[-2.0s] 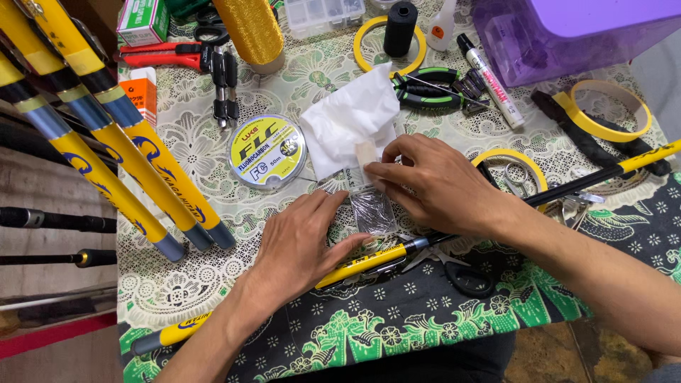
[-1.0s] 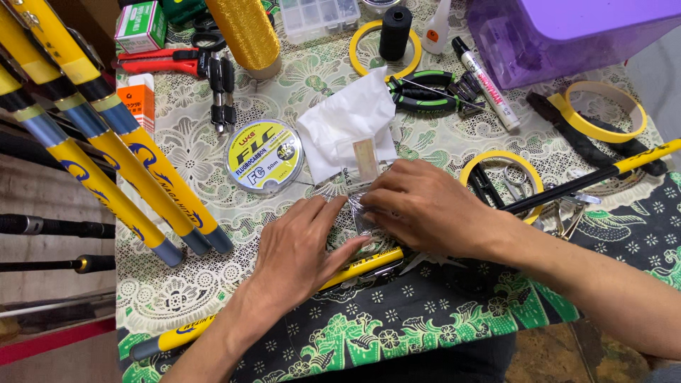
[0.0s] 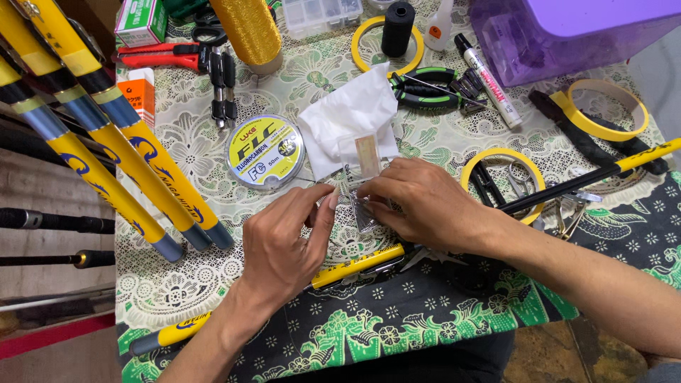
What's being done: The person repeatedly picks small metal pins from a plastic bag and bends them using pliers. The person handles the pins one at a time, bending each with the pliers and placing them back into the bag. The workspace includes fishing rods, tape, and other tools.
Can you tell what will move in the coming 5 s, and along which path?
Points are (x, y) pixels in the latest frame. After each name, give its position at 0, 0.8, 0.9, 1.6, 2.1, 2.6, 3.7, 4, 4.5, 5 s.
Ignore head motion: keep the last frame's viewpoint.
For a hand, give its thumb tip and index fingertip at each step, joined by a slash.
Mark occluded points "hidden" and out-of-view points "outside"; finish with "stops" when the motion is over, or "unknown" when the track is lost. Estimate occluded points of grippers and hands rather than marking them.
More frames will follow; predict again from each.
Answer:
small metal pin: hidden hidden hidden hidden hidden (370, 197) (358, 201) (352, 198) stops
left hand: (331, 194)/(338, 188) (339, 201)/(342, 192) (339, 201)/(342, 192) (338, 202)/(341, 193) (339, 201)/(340, 194) (341, 202)/(341, 194) (350, 209)/(356, 211) (341, 202)/(348, 205) (342, 202)/(339, 209) (342, 203)/(339, 208)
right hand: (368, 204)/(365, 198) (365, 202)/(363, 195) (368, 200)/(363, 194) (377, 190)/(365, 185) (383, 191)/(369, 184) (380, 195)/(368, 185) (376, 205)/(357, 194) (383, 197)/(364, 189) (471, 93)/(472, 81) (487, 118)/(478, 92)

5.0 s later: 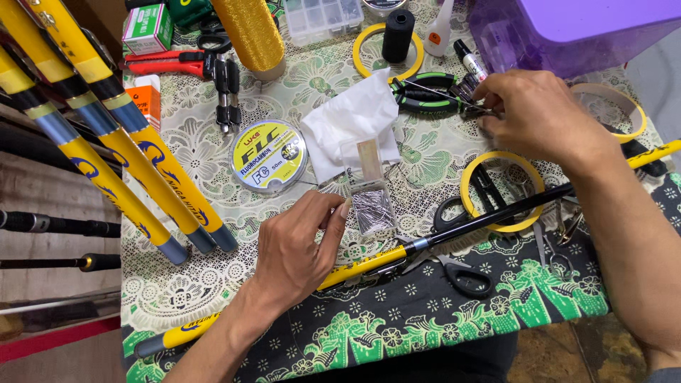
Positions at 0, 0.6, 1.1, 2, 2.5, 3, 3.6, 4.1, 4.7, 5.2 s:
long thin metal needle: (443, 95) (441, 93) (437, 68) (373, 211) (366, 196) (385, 205) (370, 212) stops
small metal pin: (349, 200) (349, 200) (347, 201) (376, 232) (368, 219) (375, 223) (370, 219) stops
left hand: (344, 206)/(341, 212) (345, 207)/(342, 210) (343, 206)/(339, 208) (370, 241)/(378, 241) (360, 222)/(368, 221) (365, 231)/(370, 224) (370, 234)/(377, 217) (370, 237)/(375, 211) (369, 229)/(367, 209) (370, 229)/(366, 206)
right hand: (486, 123)/(477, 97) (491, 112)/(481, 94) (486, 90)/(483, 69) (384, 229)/(372, 199) (376, 230)/(375, 220) (398, 196)/(391, 185) (386, 201)/(389, 197) (384, 214)/(387, 205) stops

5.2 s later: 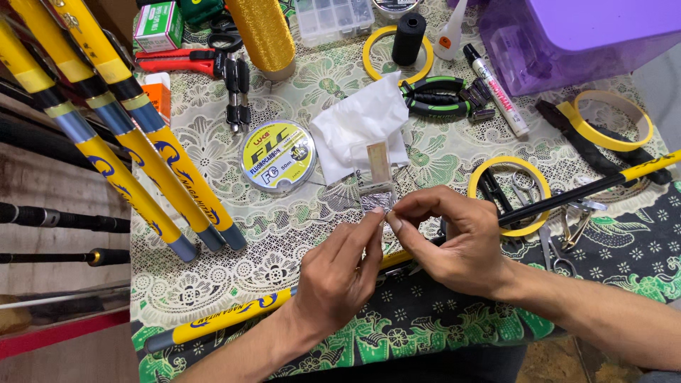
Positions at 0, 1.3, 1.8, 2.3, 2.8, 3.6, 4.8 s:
small metal pin: (383, 217) (388, 218) (389, 218) (392, 224) (389, 226) (388, 229) (389, 233)
left hand: (380, 231)/(378, 209) (374, 233)/(385, 219) (374, 234)/(386, 222) (382, 246)/(388, 228) (378, 246)/(386, 228) (376, 243)/(384, 230) (375, 250)/(381, 235)
right hand: (392, 217)/(396, 211) (410, 229)/(409, 217) (410, 225)/(407, 213) (405, 231)/(391, 212) (393, 240)/(387, 221) (390, 236)/(387, 230) (397, 238)/(390, 238)

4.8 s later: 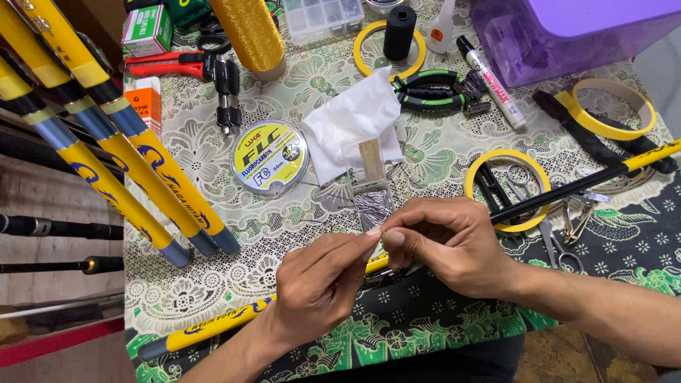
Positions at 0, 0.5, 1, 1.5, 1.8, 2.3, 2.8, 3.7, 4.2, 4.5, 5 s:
rusty pliers with black handles: (593, 132) (593, 132) (593, 132) (593, 132) (593, 132) (593, 132) (593, 132) (599, 129) (598, 123) (617, 107) (630, 64)
wide yellow tape roll with loose end: (613, 109) (613, 109) (613, 109) (613, 109) (613, 109) (609, 108) (586, 108) (499, 113) stops
small metal pin: (380, 232) (381, 234) (379, 229) (362, 213) (361, 210) (361, 208) (361, 209) (362, 209) (362, 209) (361, 208) (352, 201)
left hand: (367, 251)/(372, 235) (368, 251)/(374, 238) (367, 248)/(372, 232) (361, 231)/(359, 212) (358, 234)/(357, 209) (359, 227)/(359, 208) (356, 231)/(358, 208) (357, 231)/(360, 210) (358, 231)/(361, 210) (358, 230)/(360, 209) (349, 225)/(348, 204)
right hand: (389, 237)/(382, 237) (391, 239)/(381, 240) (387, 235)/(384, 239) (415, 192)/(413, 199) (482, 160)/(480, 159) (584, 115)/(601, 97) (563, 149)/(572, 128) (580, 145)/(602, 100) (587, 143)/(603, 109) (600, 135)/(619, 89) (609, 83)/(630, 29)

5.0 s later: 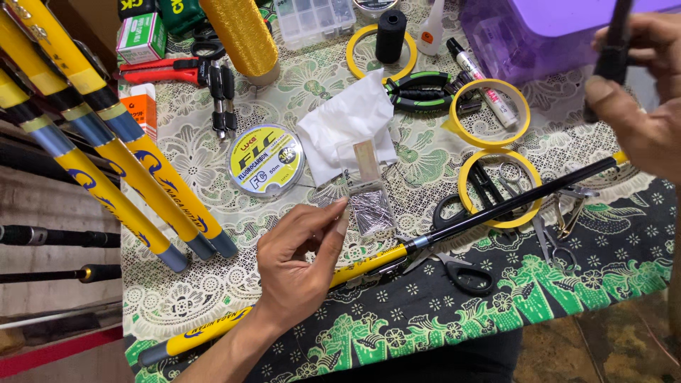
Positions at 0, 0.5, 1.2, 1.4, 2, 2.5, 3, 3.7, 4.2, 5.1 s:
rusty pliers with black handles: (611, 62) (438, 167) (402, 217) (393, 219) (397, 216) (396, 220) (382, 222) (376, 224) (375, 224) (384, 222)
small metal pin: (348, 201) (337, 209) (348, 220) (347, 221) (342, 211) (345, 211) (338, 214) (341, 217) stops
left hand: (346, 225)/(345, 204) (339, 229)/(331, 212) (341, 239)/(339, 222) (340, 239)/(337, 222) (339, 230)/(334, 214) (339, 230)/(337, 214) (333, 234)/(328, 219) (336, 234)/(331, 221) stops
right hand: (594, 81)/(612, 29) (430, 209)/(434, 135) (414, 242)/(456, 226) (410, 249)/(447, 233) (409, 245)/(443, 229) (410, 241)/(444, 227) (409, 242)/(435, 231) (400, 249)/(432, 236) (398, 250)/(440, 239) (407, 249)/(442, 233)

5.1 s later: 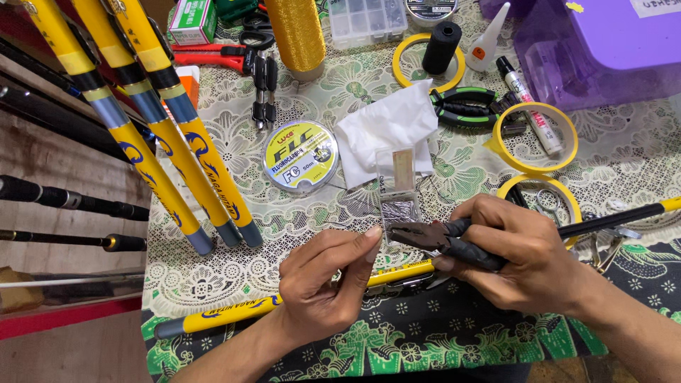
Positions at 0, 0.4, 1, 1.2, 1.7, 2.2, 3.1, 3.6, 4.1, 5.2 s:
rusty pliers with black handles: (449, 242) (451, 248) (452, 250) (461, 253) (467, 250) (457, 252) (456, 260) (452, 256) (449, 256) (454, 266)
small metal pin: (383, 230) (391, 241) (392, 244) (396, 247) (397, 242) (387, 248) (388, 253) (386, 246) stops
left hand: (375, 247)/(374, 234) (377, 255)/(382, 241) (375, 259)/(383, 246) (375, 258)/(389, 247) (381, 246)/(392, 239) (375, 250)/(380, 252) (373, 255)/(384, 256) (374, 252)/(378, 250) (372, 248)/(376, 246) (372, 250)/(382, 247)
right hand: (440, 266)/(478, 255) (442, 271)/(488, 263) (445, 274)/(492, 264) (462, 256)/(504, 262) (477, 257)/(512, 259) (473, 249)/(494, 257) (462, 267)/(494, 268) (450, 262)/(492, 265) (438, 280)/(484, 275) (443, 289)/(465, 246)

